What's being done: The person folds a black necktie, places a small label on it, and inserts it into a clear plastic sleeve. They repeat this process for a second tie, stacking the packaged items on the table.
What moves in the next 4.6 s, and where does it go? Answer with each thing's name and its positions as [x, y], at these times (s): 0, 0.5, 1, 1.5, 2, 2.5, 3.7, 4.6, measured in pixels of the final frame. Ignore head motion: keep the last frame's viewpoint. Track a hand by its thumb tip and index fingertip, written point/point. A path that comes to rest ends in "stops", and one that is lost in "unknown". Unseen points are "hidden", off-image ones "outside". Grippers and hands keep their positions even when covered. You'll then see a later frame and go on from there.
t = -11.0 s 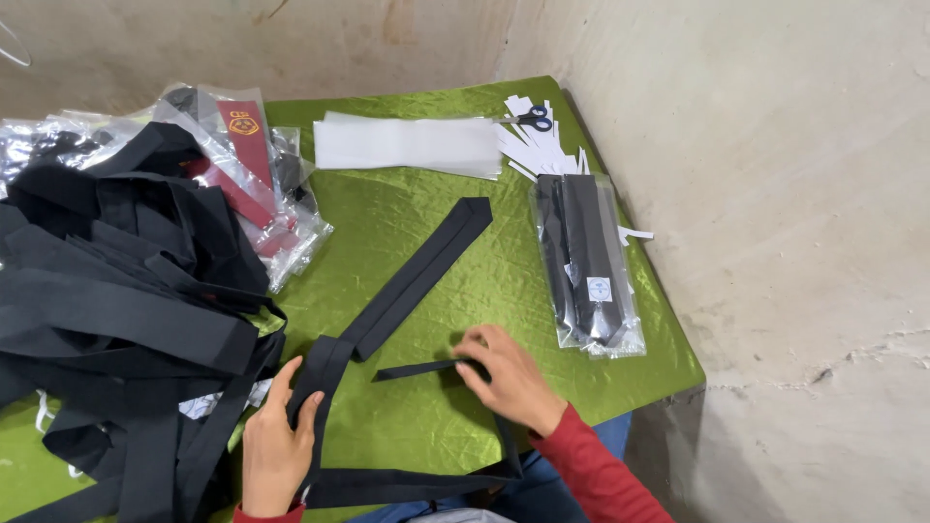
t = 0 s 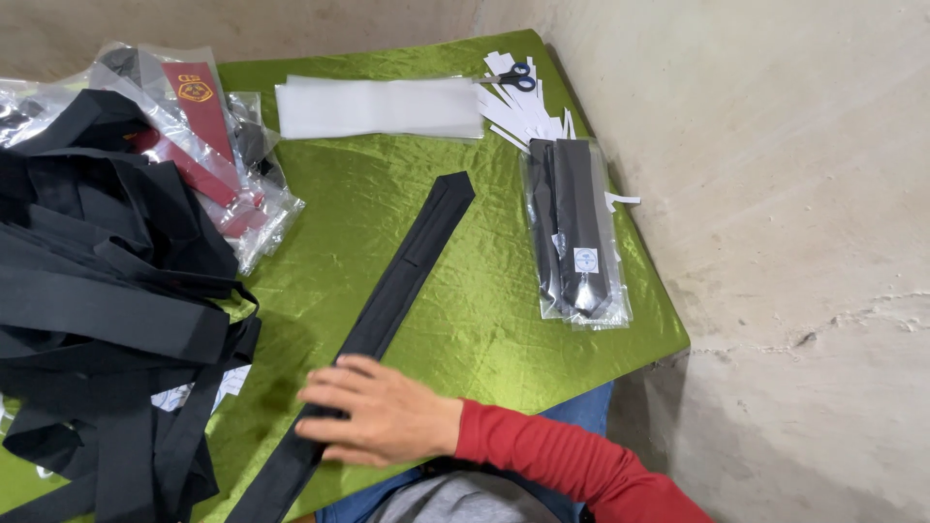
black necktie: [363, 344] [370, 348] [373, 352] [403, 291] [411, 268] [423, 261] [437, 262] [452, 268]
right hand: [326, 446]/[300, 420] [280, 490]/[266, 493] [303, 465]/[298, 449] [356, 348]/[351, 332] [422, 230]/[440, 256] [450, 207]/[470, 233] [460, 210]/[454, 202] [449, 221]/[456, 209]

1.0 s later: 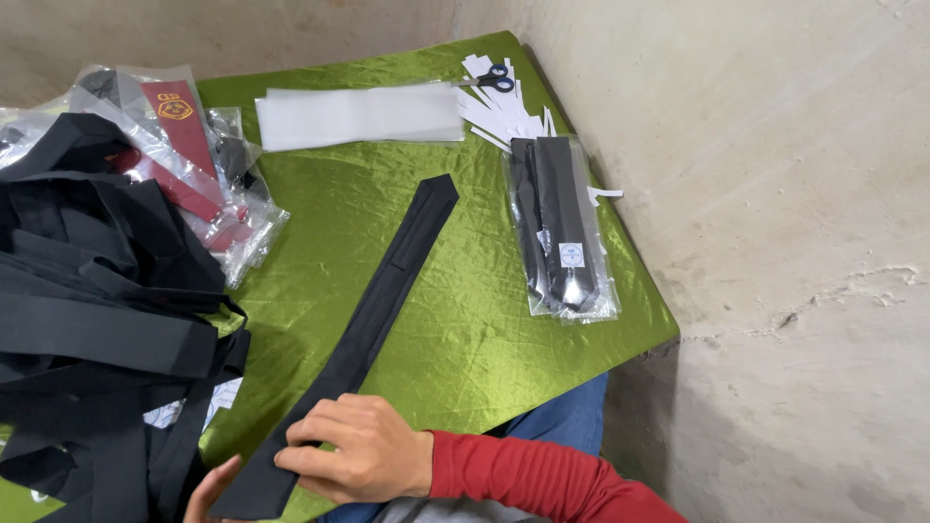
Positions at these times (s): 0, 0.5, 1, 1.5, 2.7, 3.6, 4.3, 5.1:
black necktie: [353, 356] [384, 294] [392, 273] [406, 268] [422, 270] [437, 268] [435, 270] [428, 260]
left hand: [264, 496]/[235, 459] [380, 402]/[336, 364] [396, 370]/[373, 328] [401, 369]/[384, 325] [411, 266]/[398, 240] [431, 278]/[405, 232] [431, 268]/[404, 231] [434, 285]/[417, 247]
right hand: [287, 471]/[282, 456] [336, 352]/[329, 337] [398, 233]/[418, 257] [430, 209]/[451, 233] [440, 212]/[435, 203] [431, 223]/[437, 211] [420, 224]/[423, 222] [428, 223]/[438, 202]

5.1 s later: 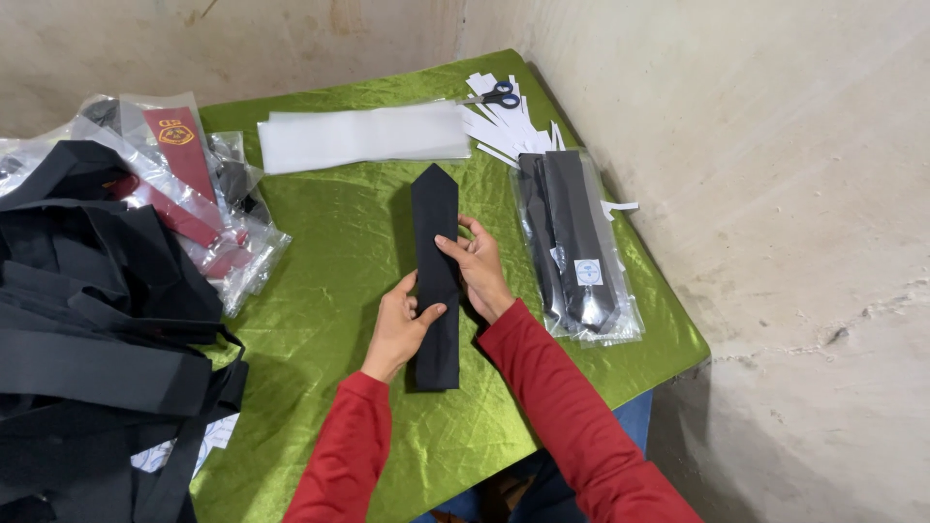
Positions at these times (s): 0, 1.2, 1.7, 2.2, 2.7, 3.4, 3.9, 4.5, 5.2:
black necktie: [437, 280] [432, 319] [430, 328] stops
left hand: [444, 305]/[426, 266] [447, 371]/[437, 332] [455, 374]/[451, 327] [478, 436]/[443, 373] [482, 461]/[444, 404] [481, 462]/[442, 409] [484, 463]/[441, 408] [482, 461]/[442, 408] [457, 453]/[454, 437]
right hand: [437, 239]/[447, 218] [414, 346]/[386, 328] [409, 274]/[400, 236] [413, 242]/[413, 211] [411, 298]/[405, 258] [410, 278]/[404, 241] [417, 358]/[398, 322] [416, 254]/[411, 221] [443, 231]/[435, 224]

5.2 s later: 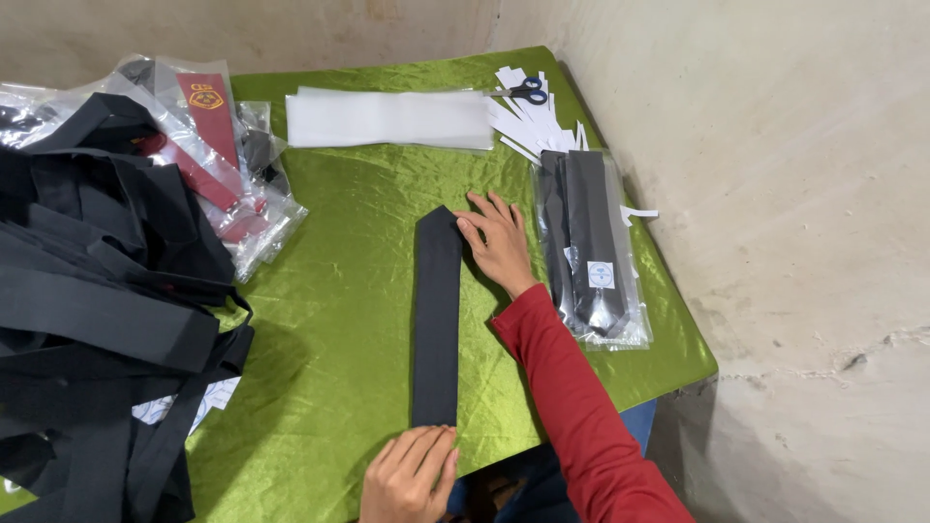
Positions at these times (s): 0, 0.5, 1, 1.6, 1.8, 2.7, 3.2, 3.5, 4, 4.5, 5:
small white label with blue logo: hidden hidden hidden hidden hidden hidden hidden hidden [214, 391] [239, 373] [415, 259]
left hand: [454, 444]/[453, 428] [443, 310]/[422, 271] [455, 319]/[442, 280] [454, 318]/[449, 290] [454, 320]/[449, 292] [250, 383]/[247, 380] [205, 407]/[214, 387] [213, 395]/[219, 386] [195, 403]/[209, 388] [222, 373]/[233, 365] [404, 259]/[397, 235]
right hand: [461, 223]/[453, 216] [452, 234]/[462, 215] [452, 230]/[455, 222] [452, 236]/[458, 226] [451, 234]/[460, 222] [506, 198]/[498, 199] [497, 200]/[489, 204] [493, 203]/[486, 204] [491, 204]/[484, 205] [491, 205]/[483, 206] [481, 211]/[476, 210]

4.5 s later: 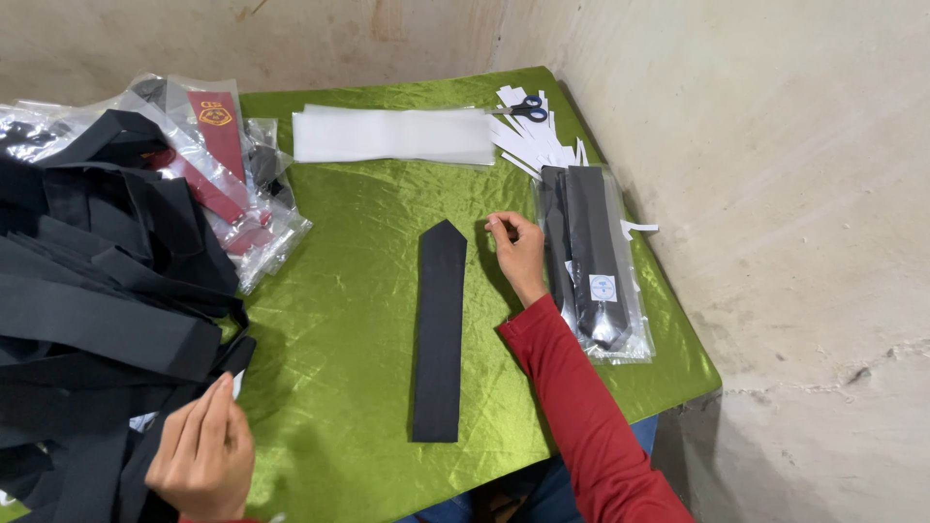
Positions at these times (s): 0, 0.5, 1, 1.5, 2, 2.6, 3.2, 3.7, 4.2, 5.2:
small white label with blue logo: [237, 384] [415, 270] [435, 265] [440, 261] [443, 268] stops
left hand: [219, 384]/[231, 375] [404, 270]/[398, 247] [429, 269]/[421, 244] [432, 265]/[434, 253] [435, 271]/[442, 259] [434, 272]/[427, 248] [433, 274]/[426, 252] [419, 266]/[414, 255] stops
right hand: [491, 218]/[484, 219] [481, 224]/[477, 222] [447, 257]/[449, 260] [447, 267]/[449, 264] [449, 261]/[446, 246] [449, 270]/[444, 257] [446, 273]/[442, 249] [466, 240]/[464, 233] [464, 237]/[461, 229] [462, 237]/[459, 225]

